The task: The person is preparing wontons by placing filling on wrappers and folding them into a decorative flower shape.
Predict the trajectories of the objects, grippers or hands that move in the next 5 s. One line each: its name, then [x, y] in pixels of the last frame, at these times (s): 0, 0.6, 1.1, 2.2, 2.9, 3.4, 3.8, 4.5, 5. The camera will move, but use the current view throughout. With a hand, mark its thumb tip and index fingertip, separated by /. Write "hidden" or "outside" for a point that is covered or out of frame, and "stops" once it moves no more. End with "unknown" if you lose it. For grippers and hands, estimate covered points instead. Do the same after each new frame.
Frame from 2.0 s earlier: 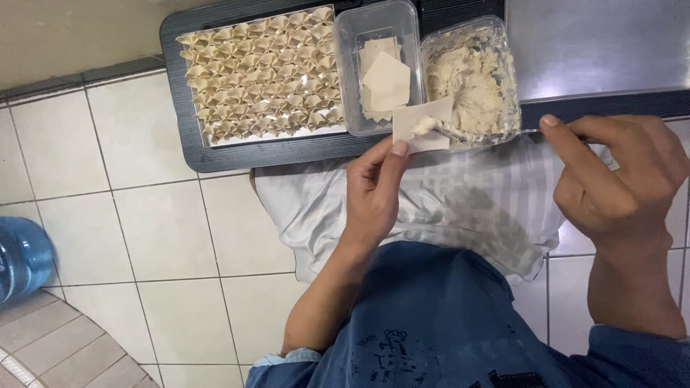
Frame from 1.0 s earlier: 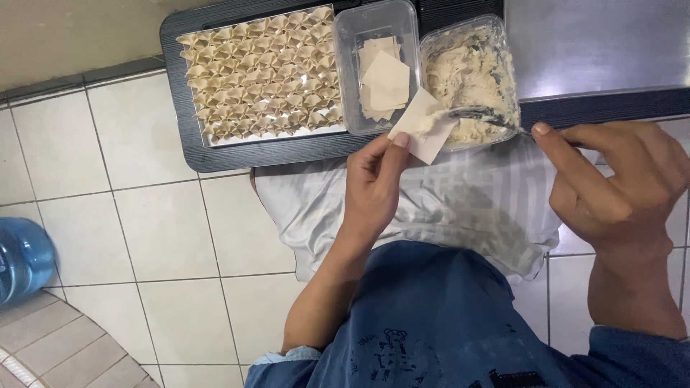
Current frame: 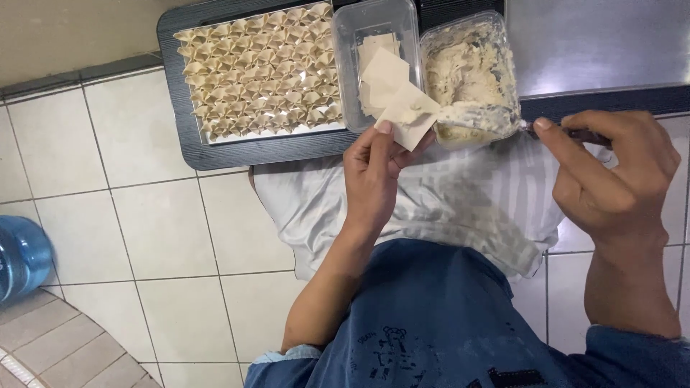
metal fork: [517, 125] [514, 124] [513, 128] [510, 104] [518, 105] stops
square wonton wrapper: [410, 116] [414, 116] [415, 119] [411, 125] [415, 120] [418, 121] [427, 128] [430, 134] [429, 136]
left hand: [384, 127]/[412, 121] [391, 127]/[418, 127] [394, 127]/[417, 134] [381, 130]/[407, 128] [391, 144]/[410, 157] [397, 146]/[423, 144] [424, 161]/[424, 129] [431, 155]/[434, 135] [435, 154]/[435, 141]
right hand: [572, 128]/[543, 127] [563, 123]/[528, 124] [569, 126]/[534, 132] [524, 115]/[514, 91] [428, 149]/[434, 143] [427, 145]/[437, 141] [442, 143]/[450, 142] [447, 142]/[460, 140] [450, 142]/[459, 139]

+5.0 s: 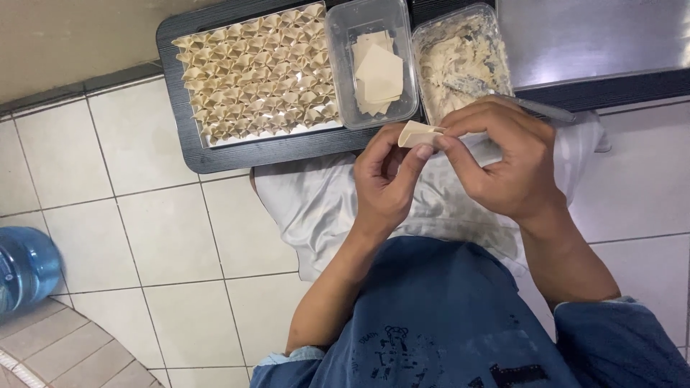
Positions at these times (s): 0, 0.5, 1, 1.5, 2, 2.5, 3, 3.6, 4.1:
square wonton wrapper: [420, 135] [420, 138] [432, 141] [432, 149] [431, 155] [436, 140] [428, 136] [421, 132] [420, 135]
left hand: [427, 152]/[427, 139] [430, 152]/[428, 142] [422, 162]/[425, 141] [423, 162]/[424, 146] [429, 167]/[430, 149] [435, 170]/[434, 147] [414, 150]/[414, 136] stops
right hand: [442, 140]/[450, 137] [441, 137]/[450, 122] [449, 140]/[457, 115] [446, 149]/[451, 117] [448, 155]/[444, 124] [449, 145]/[452, 117] [444, 163]/[455, 133] [438, 149]/[442, 142] [431, 151]/[437, 137]

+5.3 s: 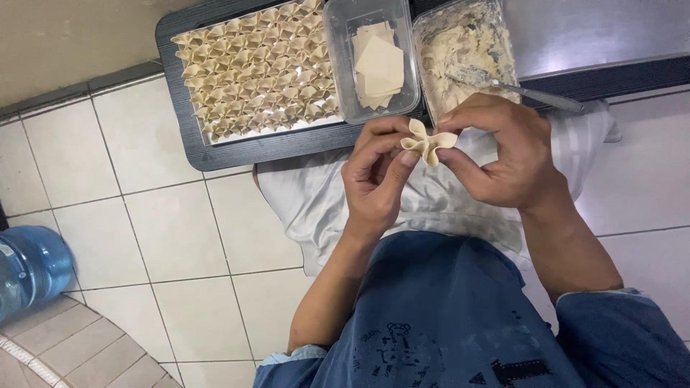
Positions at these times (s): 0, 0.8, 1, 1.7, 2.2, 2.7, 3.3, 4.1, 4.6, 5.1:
square wonton wrapper: [427, 142] [423, 149] [424, 149] [425, 149] [431, 153] [436, 159] [436, 161] stops
left hand: [415, 156]/[414, 145] [418, 163]/[417, 144] [415, 162]/[417, 145] [419, 163]/[421, 144] [417, 169]/[425, 145] [430, 168]/[429, 153] [435, 168]/[428, 154] [435, 172]/[429, 160] [431, 171]/[425, 159] [430, 168]/[427, 158]
right hand: [436, 149]/[452, 123] [428, 160]/[448, 131] [427, 163]/[444, 139] [424, 160]/[431, 144] [434, 158]/[444, 144] [437, 158]/[455, 135] [438, 157]/[462, 127] [437, 160]/[462, 128] [431, 158]/[453, 136] [437, 159]/[458, 130]

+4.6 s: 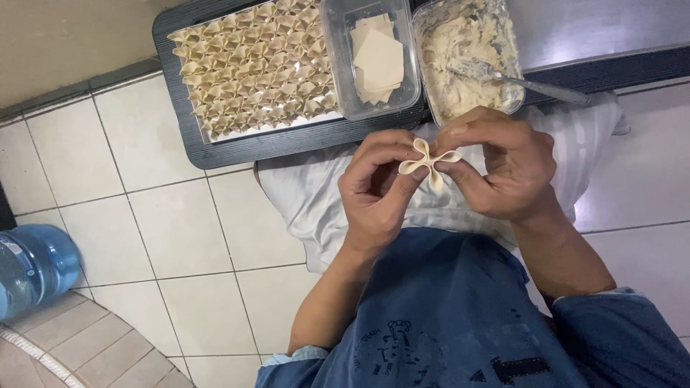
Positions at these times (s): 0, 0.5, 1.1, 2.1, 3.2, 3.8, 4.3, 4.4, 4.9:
square wonton wrapper: [429, 162] [427, 162] [429, 162] [455, 149] outside outside outside outside outside
left hand: [429, 170]/[423, 158] [427, 167]/[424, 156] [425, 165]/[418, 150] [435, 150]/[434, 122] [433, 127]/[446, 120] [432, 128]/[444, 120] [429, 133]/[440, 124] [426, 134]/[438, 125] [393, 118]/[381, 90]
right hand: [428, 156]/[451, 133] [435, 158]/[456, 128] [431, 154]/[441, 151] [452, 145]/[450, 132] outside outside outside outside outside

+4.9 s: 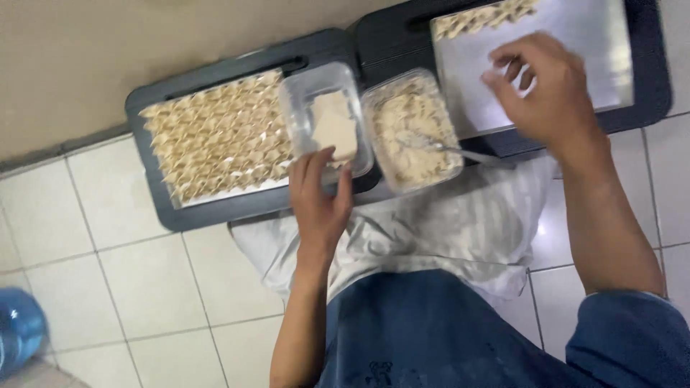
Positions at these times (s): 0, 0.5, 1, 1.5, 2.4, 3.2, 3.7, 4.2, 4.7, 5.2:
metal fork: [450, 149] [450, 149] [450, 149] [450, 149] [450, 149] [468, 158] [477, 131] [467, 122] stops
square wonton wrapper: [335, 129] [335, 129] [323, 134] [364, 191] [408, 177] [406, 194] [413, 194] [413, 193] [412, 193] [415, 185]
left hand: [346, 172]/[334, 150] [338, 168]/[318, 145] [334, 163]/[318, 143] [360, 192]/[367, 183] [385, 185]/[380, 172] [399, 194]/[403, 177] [407, 193]/[405, 181] [409, 192]/[409, 179] [413, 189]/[409, 184] [408, 176]/[404, 179]
right hand: [492, 76]/[496, 62] [347, 158]/[340, 144] [343, 145]/[343, 144] [383, 185]/[376, 176] [427, 174]/[423, 176] [482, 170]/[478, 138] [504, 129]/[496, 132] [474, 121]/[480, 122] [472, 130]/[477, 125] [469, 128]/[472, 129]

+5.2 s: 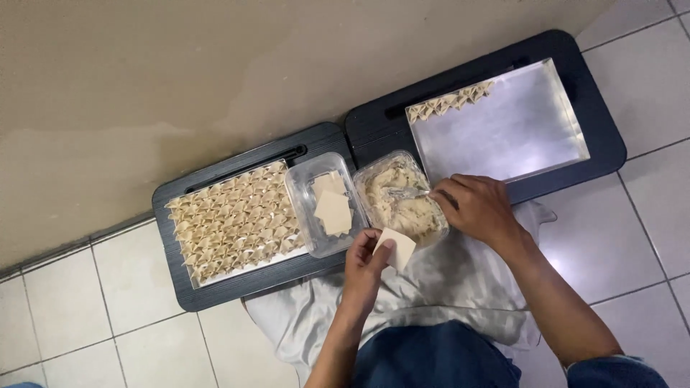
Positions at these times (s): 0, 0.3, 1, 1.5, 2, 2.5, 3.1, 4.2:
metal fork: [429, 193] [428, 200] [448, 211] [444, 215] [434, 215] stops
square wonton wrapper: [395, 249] [385, 255] [381, 229] [379, 227] [377, 224] [369, 223] [374, 218] [373, 218]
left hand: [390, 241]/[388, 244] [378, 245]/[378, 250] [368, 229]/[370, 226] [366, 230]/[367, 236] [363, 231]/[382, 236] [356, 234]/[373, 243] [365, 237]/[379, 242] [362, 234]/[380, 233]
right hand: [437, 195]/[440, 196] [438, 200]/[441, 202] [465, 212]/[464, 210] [465, 216]/[459, 215] [478, 227]/[443, 217] [479, 215]/[446, 206] [484, 220]/[449, 209] [484, 224]/[449, 215]

